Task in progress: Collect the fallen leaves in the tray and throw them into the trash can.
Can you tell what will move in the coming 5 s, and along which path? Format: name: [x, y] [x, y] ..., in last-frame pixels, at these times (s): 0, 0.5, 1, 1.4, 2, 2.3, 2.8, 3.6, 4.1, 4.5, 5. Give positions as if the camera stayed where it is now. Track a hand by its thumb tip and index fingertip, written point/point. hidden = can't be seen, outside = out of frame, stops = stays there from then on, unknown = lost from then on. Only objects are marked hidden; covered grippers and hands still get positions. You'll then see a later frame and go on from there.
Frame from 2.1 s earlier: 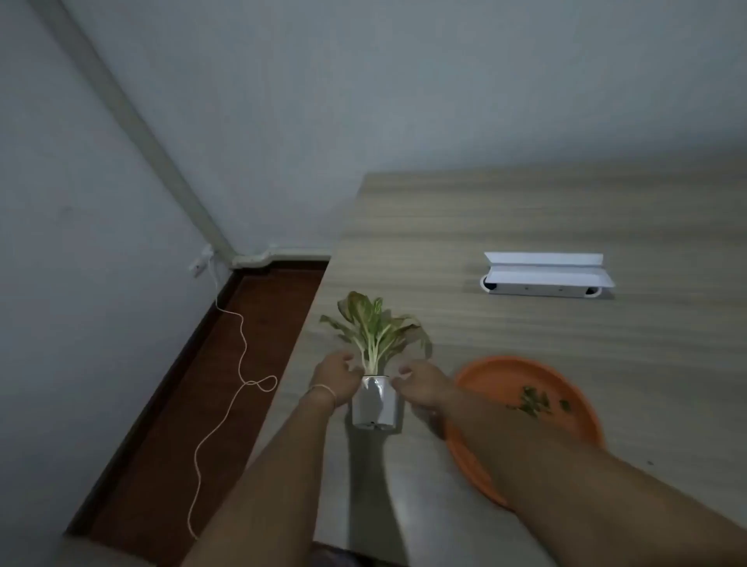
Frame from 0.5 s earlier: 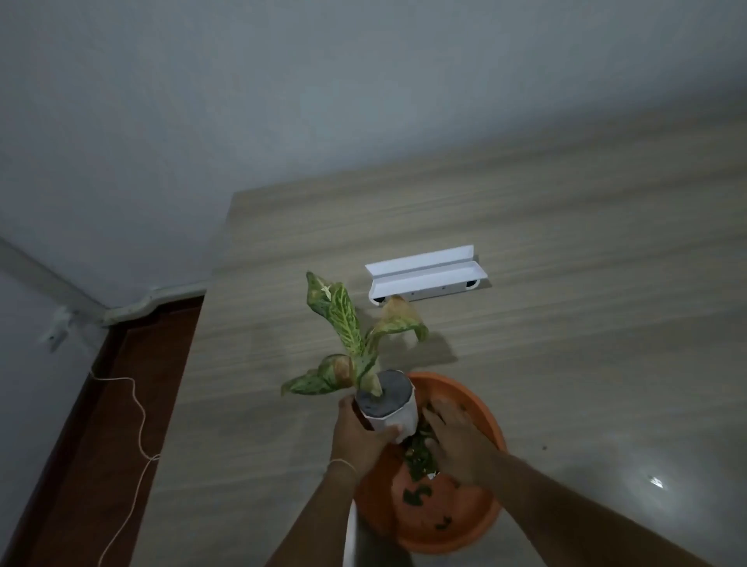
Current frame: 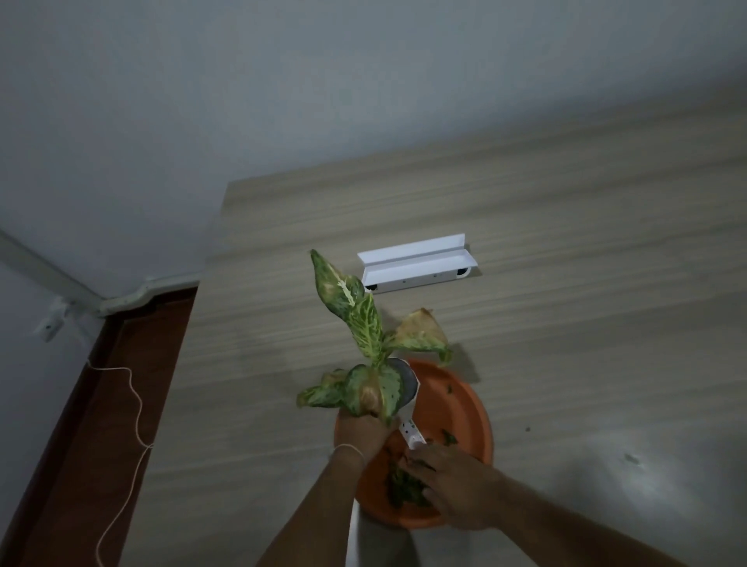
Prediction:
bunch of green leaf scraps: hidden [403, 487] [405, 488] [407, 487] [393, 464] [391, 470] [348, 499] outside outside outside hidden
bunch of green leaf scraps: [407, 484] [429, 480] [424, 484] [422, 484] [422, 454] [421, 456] [414, 453] outside outside outside hidden
left hand: [400, 419]/[384, 400] [390, 452]/[369, 420] [412, 503]/[395, 450] [396, 482]/[396, 471] [392, 471]/[392, 466] [393, 472]/[387, 462] [357, 504]/[355, 497] outside outside outside outside
right hand: [424, 486]/[402, 454] [444, 460]/[431, 439] [433, 477]/[424, 442] [427, 478]/[419, 462] [427, 453]/[419, 446] [425, 451]/[415, 446] [414, 456]/[412, 455] outside outside outside outside

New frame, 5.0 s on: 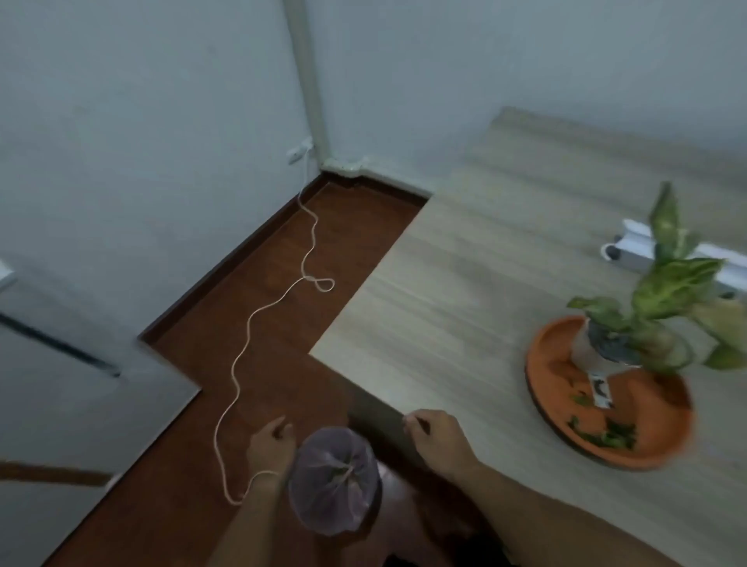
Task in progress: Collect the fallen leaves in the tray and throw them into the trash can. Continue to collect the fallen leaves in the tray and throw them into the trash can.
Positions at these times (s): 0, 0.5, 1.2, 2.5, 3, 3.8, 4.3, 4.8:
pinch of dark leaf scraps: hidden hidden [594, 407] [570, 388] [437, 397] [271, 453] [297, 482] hidden
pinch of dark leaf scraps: hidden [633, 432] [599, 407] [616, 401] [477, 384] [288, 449] [306, 482] hidden
left hand: [293, 431]/[289, 425] [547, 376]/[543, 369] [604, 404]/[597, 374] [581, 393]/[577, 399] [436, 394]/[439, 393] [273, 456]/[272, 450] [271, 468]/[270, 461] [362, 411]/[361, 411]
right hand: [408, 419]/[407, 437] [648, 393]/[651, 410] [612, 423]/[596, 390] [624, 407]/[616, 407] [486, 382]/[474, 385] [288, 441]/[288, 445] [303, 446]/[308, 457] [390, 414]/[393, 416]

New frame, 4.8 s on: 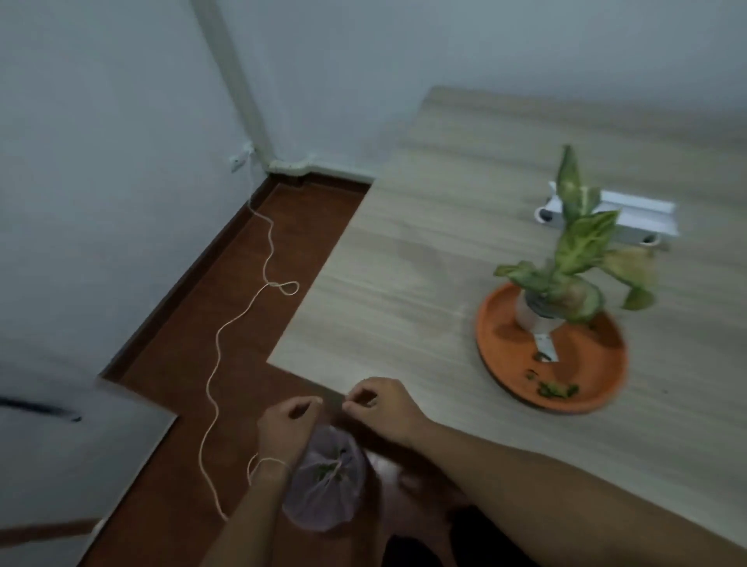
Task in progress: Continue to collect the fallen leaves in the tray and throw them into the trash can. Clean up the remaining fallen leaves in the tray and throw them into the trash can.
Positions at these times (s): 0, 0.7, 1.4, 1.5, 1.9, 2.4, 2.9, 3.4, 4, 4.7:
small clump of leaf bits: [546, 388] [542, 386] [535, 384] [536, 382] [500, 350] [310, 427] [237, 488] [227, 479] [282, 485] hidden
small clump of leaf bits: [565, 390] [544, 390] [540, 385] [545, 381] [549, 357] [379, 384] [259, 457] [254, 450] [302, 485] hidden
left hand: [321, 407]/[319, 408] [552, 390]/[550, 348] [541, 367]/[532, 368] [542, 365]/[533, 369] [509, 350]/[509, 354] [326, 426]/[327, 420] [239, 494]/[237, 489] [232, 481]/[232, 476] [254, 465]/[257, 458] [543, 373]/[535, 369]
right hand: [346, 406]/[350, 407] [556, 391]/[567, 382] [542, 386]/[539, 381] [551, 382]/[541, 379] [555, 359]/[551, 362] [388, 392]/[384, 393] [266, 454]/[265, 462] [260, 450]/[267, 462] [300, 430]/[300, 439] [597, 352]/[594, 355]

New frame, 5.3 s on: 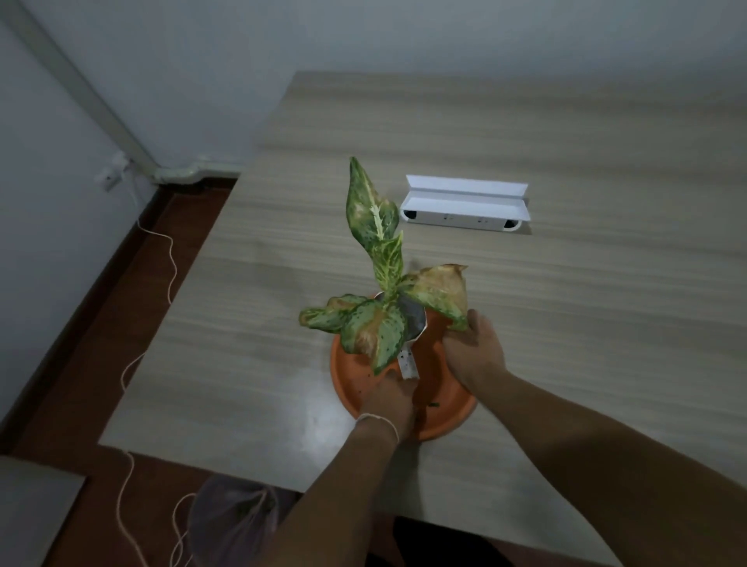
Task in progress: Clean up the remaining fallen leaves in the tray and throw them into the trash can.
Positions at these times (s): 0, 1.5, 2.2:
few tiny leaf fragments: hidden [365, 408] outside
left hand: [414, 394]/[411, 374] [365, 410]/[365, 413] outside
right hand: [443, 341]/[448, 335] [406, 407]/[412, 409] [95, 564]/[107, 556]

